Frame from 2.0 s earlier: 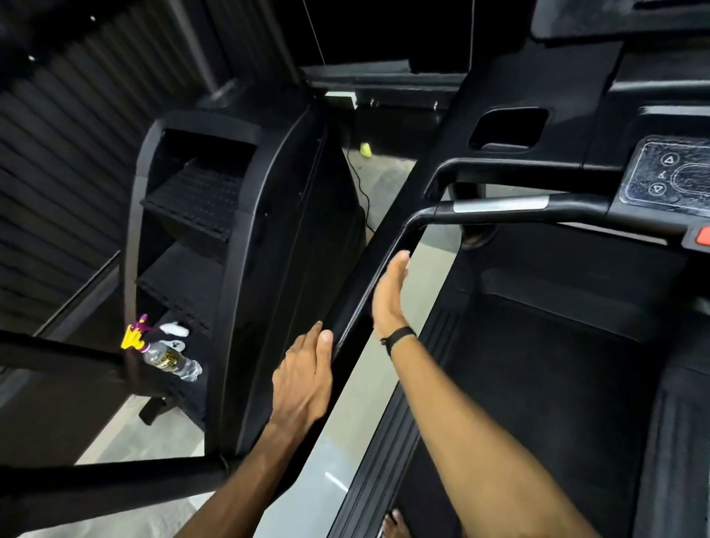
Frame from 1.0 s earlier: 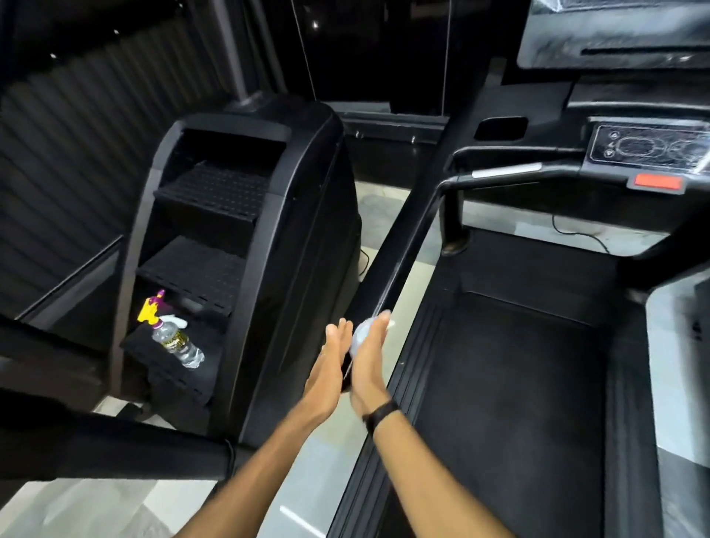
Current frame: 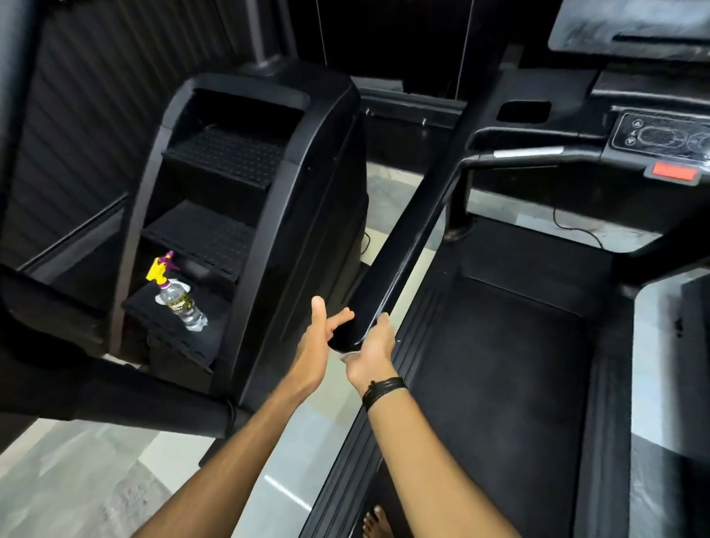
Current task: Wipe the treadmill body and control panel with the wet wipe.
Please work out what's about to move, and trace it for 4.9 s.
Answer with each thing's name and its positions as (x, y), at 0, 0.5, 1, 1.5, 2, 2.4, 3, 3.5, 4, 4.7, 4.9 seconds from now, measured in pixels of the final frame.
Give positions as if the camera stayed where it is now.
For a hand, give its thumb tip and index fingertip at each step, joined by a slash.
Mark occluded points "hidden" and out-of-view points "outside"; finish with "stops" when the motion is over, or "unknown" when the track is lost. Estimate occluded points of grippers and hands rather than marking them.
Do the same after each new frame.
white wet wipe: (348, 356) (394, 286) (422, 219) (525, 158) (479, 150) (470, 162) (477, 165) (499, 165) (535, 164) (569, 167) (587, 171)
left hand: (316, 295)/(358, 307) (332, 281)/(361, 292) (388, 231)/(376, 245) (495, 159)/(480, 176) (461, 132)/(467, 150) (445, 128)/(446, 136) (463, 131)/(447, 145) (482, 129)/(460, 133) (488, 132)/(468, 133) (537, 139)/(521, 131) (577, 131)/(564, 125)
right hand: (381, 312)/(361, 317) (368, 282)/(407, 276) (415, 254)/(434, 205) (532, 164)/(528, 144) (488, 166)/(481, 133) (478, 173)/(474, 154) (486, 177)/(486, 165) (512, 175)/(510, 165) (549, 177)/(546, 161) (596, 179)/(579, 151) (616, 180)/(591, 148)

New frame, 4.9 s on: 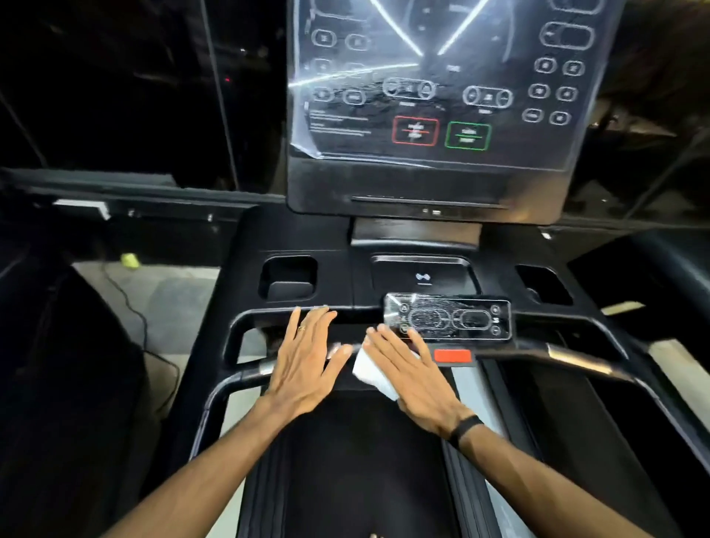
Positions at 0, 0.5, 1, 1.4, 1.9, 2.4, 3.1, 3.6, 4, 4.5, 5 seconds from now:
white wet wipe: (375, 372) (431, 293) (398, 312) (455, 306) (505, 310) (409, 310) (415, 303) (393, 318) (386, 313) (382, 307) (395, 304)
left hand: (347, 341)/(333, 313) (363, 309)/(359, 314) (363, 297)/(354, 323) (394, 302)/(372, 336) (401, 308)/(372, 343) (369, 283)/(377, 306) (352, 284)/(375, 302) (358, 283)/(373, 300) (353, 285)/(370, 302) (351, 285)/(361, 296) (353, 283)/(375, 308)
right hand: (407, 381)/(371, 338) (413, 302)/(432, 278) (376, 335)/(398, 291) (430, 325)/(459, 287) (485, 316)/(521, 293) (383, 324)/(415, 298) (425, 321)/(425, 284) (416, 339)/(407, 294) (383, 347)/(389, 311) (362, 351)/(383, 306) (372, 349)/(401, 302)

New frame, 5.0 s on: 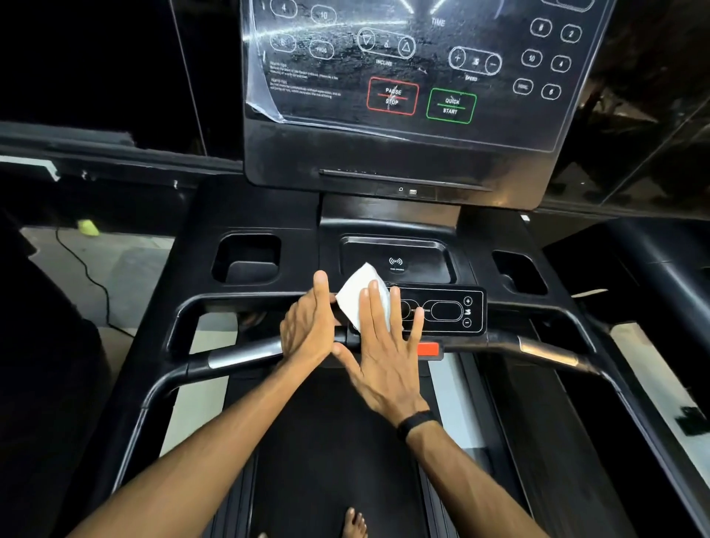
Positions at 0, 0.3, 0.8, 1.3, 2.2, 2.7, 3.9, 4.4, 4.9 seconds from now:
white wet wipe: (363, 294) (366, 285) (395, 292) (402, 299) (524, 335) (487, 344) (573, 366) (636, 380) (583, 420)
left hand: (315, 271)/(341, 296) (316, 275)/(342, 298) (327, 276)/(342, 297) (337, 284)/(339, 305) (462, 344)/(432, 298) (499, 310)/(464, 275) (574, 347)/(555, 314) (613, 386)/(614, 371) (579, 404)/(576, 399)
right hand: (335, 342)/(369, 291) (337, 330)/(373, 282) (358, 331)/(400, 289) (368, 336)/(407, 298) (481, 352)/(517, 334) (487, 375)/(499, 324) (597, 398)/(568, 347) (647, 390)/(644, 387) (593, 431)/(594, 435)

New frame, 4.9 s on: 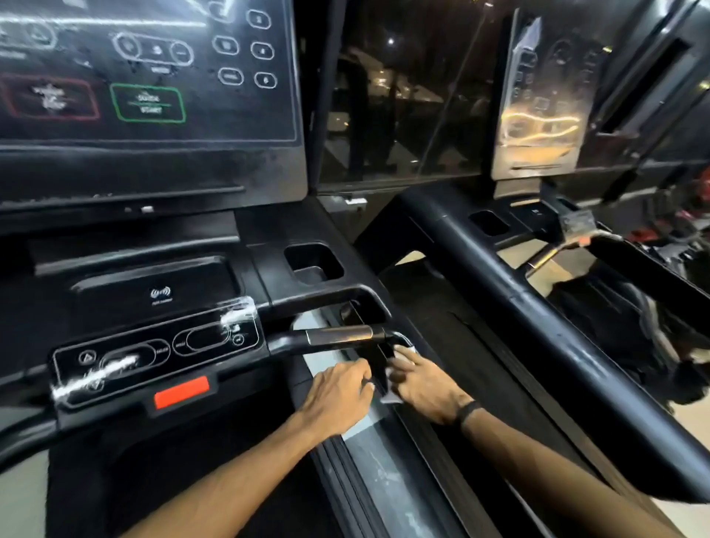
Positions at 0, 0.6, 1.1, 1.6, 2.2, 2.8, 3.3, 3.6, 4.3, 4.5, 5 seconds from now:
white wet wipe: (393, 383) (409, 373) (493, 505) outside outside (485, 445) (436, 379) (415, 358) (301, 329) (260, 277) (223, 157)
left hand: (368, 376)/(369, 372) (406, 449)/(390, 439) outside outside outside (523, 537)/(462, 503) (477, 456)/(435, 434) (434, 400)/(404, 379) (280, 309)/(275, 321) (238, 259)/(237, 267) (206, 138)/(204, 147)
right hand: (400, 391)/(404, 392) (411, 409)/(395, 369) outside/(474, 501) outside outside (483, 506)/(477, 437) (445, 427)/(430, 379) (427, 383)/(408, 367) (277, 298)/(295, 324) (242, 257)/(266, 278) (220, 144)/(218, 153)

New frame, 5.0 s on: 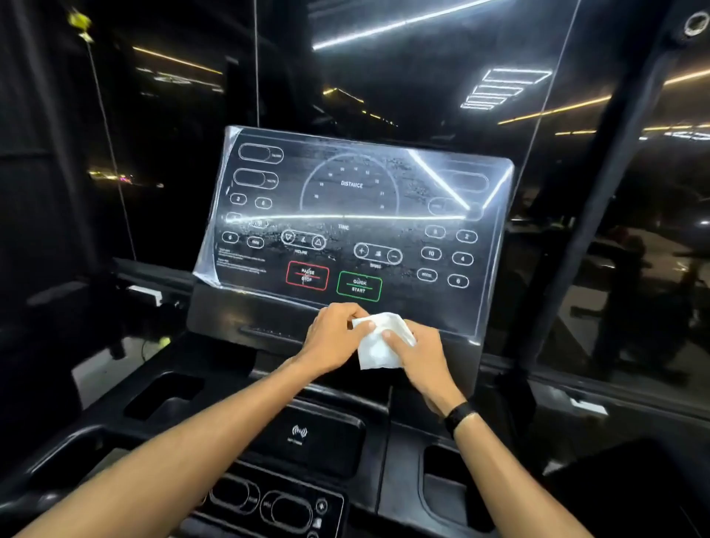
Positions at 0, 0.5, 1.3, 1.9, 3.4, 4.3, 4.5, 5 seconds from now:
white wet wipe: (382, 341) (322, 209) (303, 149) (227, 139) (238, 142) (234, 142) (237, 141) (290, 150)
left hand: (373, 323)/(371, 329) (295, 189)/(292, 168) (225, 147)/(227, 124) (230, 135)/(240, 122) (225, 132)/(236, 123) (225, 129)/(227, 124) (228, 133)/(237, 122) (225, 131)/(236, 121)
right hand: (383, 330)/(379, 336) (332, 201)/(320, 197) (262, 156)/(319, 142) (192, 168)/(232, 135) (203, 167)/(236, 131) (184, 145)/(225, 120) (187, 150)/(228, 121) (246, 160)/(283, 127)

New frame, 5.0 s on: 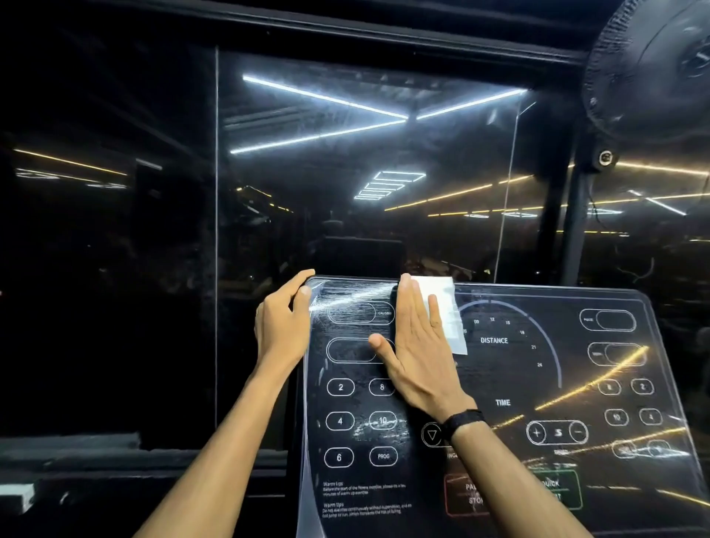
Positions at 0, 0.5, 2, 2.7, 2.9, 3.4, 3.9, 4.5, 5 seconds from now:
white wet wipe: (437, 314) (464, 314) (681, 344) (637, 364) (578, 353) (438, 341) (350, 342) (403, 390) (518, 376)
left hand: (303, 285)/(313, 269) (363, 293)/(367, 257) (579, 314)/(496, 286) (563, 326)/(506, 277) (528, 335)/(492, 286) (339, 336)/(302, 303) (279, 354)/(286, 341) (390, 379)/(356, 329) (518, 400)/(471, 340)
right hand: (368, 332)/(403, 278) (401, 330)/(429, 280) (627, 339)/(634, 303) (580, 359)/(618, 326) (523, 355)/(559, 316) (379, 364)/(415, 308) (301, 386)/(315, 323) (370, 446)/(364, 382) (479, 409)/(494, 354)

